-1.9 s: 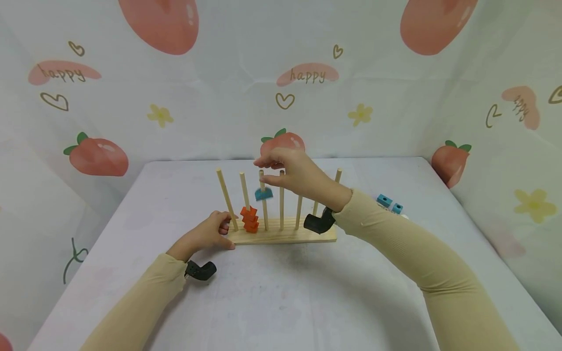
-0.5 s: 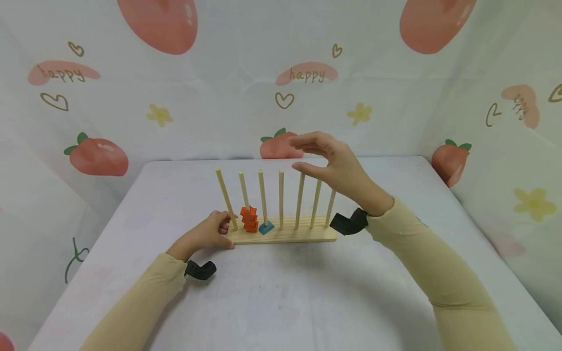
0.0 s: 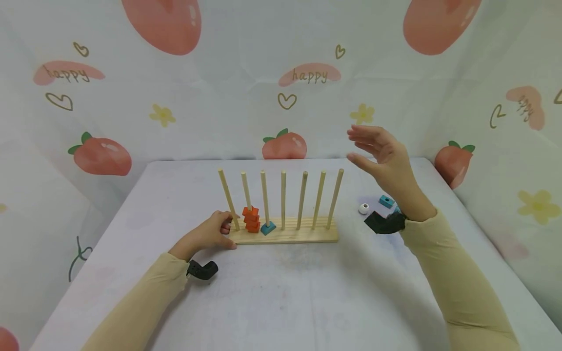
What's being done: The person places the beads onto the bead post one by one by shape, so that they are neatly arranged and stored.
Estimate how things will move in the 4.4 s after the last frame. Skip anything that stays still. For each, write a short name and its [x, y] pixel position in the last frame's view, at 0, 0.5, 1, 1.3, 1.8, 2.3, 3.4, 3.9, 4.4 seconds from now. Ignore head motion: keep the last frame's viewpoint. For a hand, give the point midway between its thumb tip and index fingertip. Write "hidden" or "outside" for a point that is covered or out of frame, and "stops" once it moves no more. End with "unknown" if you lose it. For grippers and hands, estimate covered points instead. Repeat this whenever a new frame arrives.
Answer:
blue semicircular bead: [386, 202] [386, 202] [386, 202] [386, 202] [384, 200] [385, 201] [386, 190] [375, 187] [372, 181]
right hand: [350, 142] [372, 161] [388, 180] [387, 190] [383, 200] [384, 205] [383, 191] [373, 190] [369, 182]

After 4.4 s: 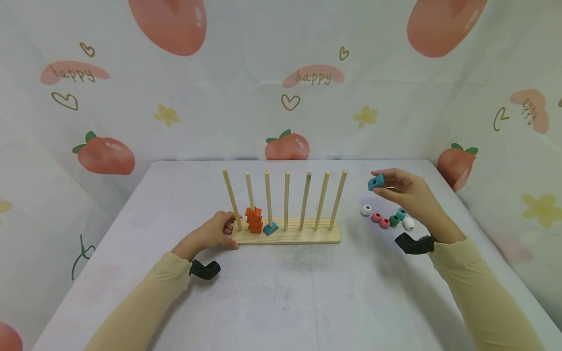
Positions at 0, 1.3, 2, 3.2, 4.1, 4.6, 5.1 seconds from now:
blue semicircular bead: [377, 182] [334, 169] [286, 160] [266, 172] [271, 225] stops
right hand: [373, 183] [335, 171] [285, 163] [261, 172] [276, 161] [346, 138] [392, 156]

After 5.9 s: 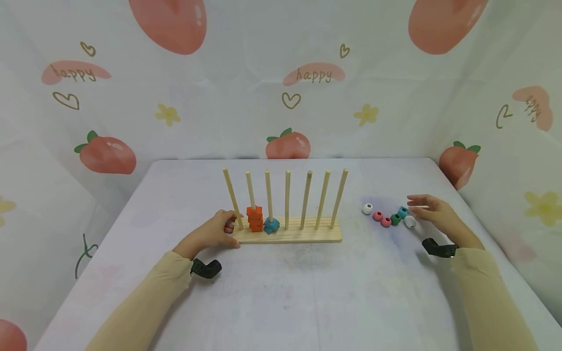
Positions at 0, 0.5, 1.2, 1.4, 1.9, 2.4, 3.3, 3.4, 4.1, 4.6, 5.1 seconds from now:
blue semicircular bead: [402, 212] [402, 212] [401, 212] [398, 211] [401, 206] [400, 189] [384, 174] [381, 173] [348, 160] [306, 157] [278, 151]
right hand: [410, 203] [406, 207] [401, 210] [400, 212] [404, 207] [402, 191] [386, 176] [383, 174] [351, 163] [308, 159] [278, 152]

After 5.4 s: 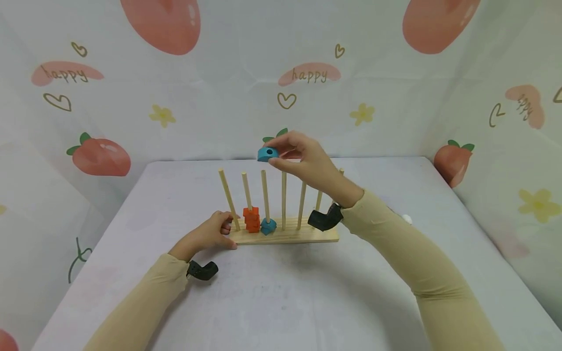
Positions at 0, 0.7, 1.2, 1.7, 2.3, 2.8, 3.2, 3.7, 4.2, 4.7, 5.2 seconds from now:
blue semicircular bead: [268, 154] [263, 165] [263, 170] [268, 221] stops
right hand: [266, 155] [260, 166] [260, 171] [259, 169] [263, 162] [298, 149] [342, 148] [368, 165] [372, 188] [363, 201] [360, 208]

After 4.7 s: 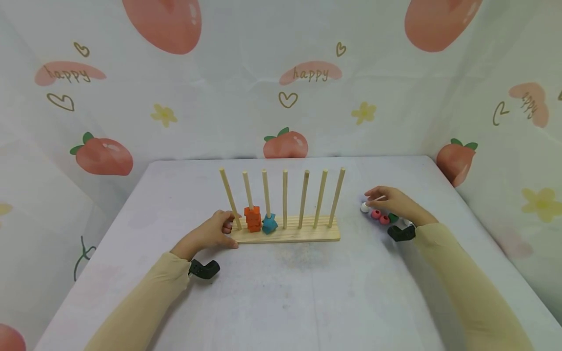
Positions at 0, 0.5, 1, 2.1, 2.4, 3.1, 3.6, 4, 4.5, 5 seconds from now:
white round bead: [365, 208] [366, 206] [367, 204] [371, 160] [365, 154] [312, 152] [286, 160] [285, 165] [284, 226] [284, 226]
right hand: [365, 201] [362, 208] [363, 207] [366, 164] [360, 156] [309, 156] [282, 163] [281, 169] [281, 170] [295, 160]

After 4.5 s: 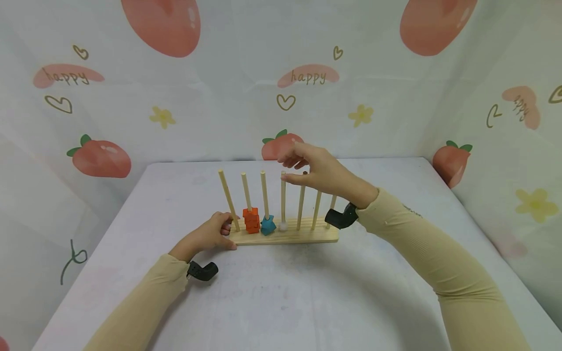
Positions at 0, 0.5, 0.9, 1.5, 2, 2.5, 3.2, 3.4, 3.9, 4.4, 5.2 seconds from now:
green round bead: [390, 218] [390, 218] [390, 218] [390, 218] [390, 218] [391, 218] [392, 209] [389, 201] [376, 188] [363, 172] [302, 159]
right hand: [280, 172] [294, 161] [338, 155] [381, 180] [394, 200] [391, 216] [389, 212] [387, 203] [373, 190] [361, 176] [300, 163]

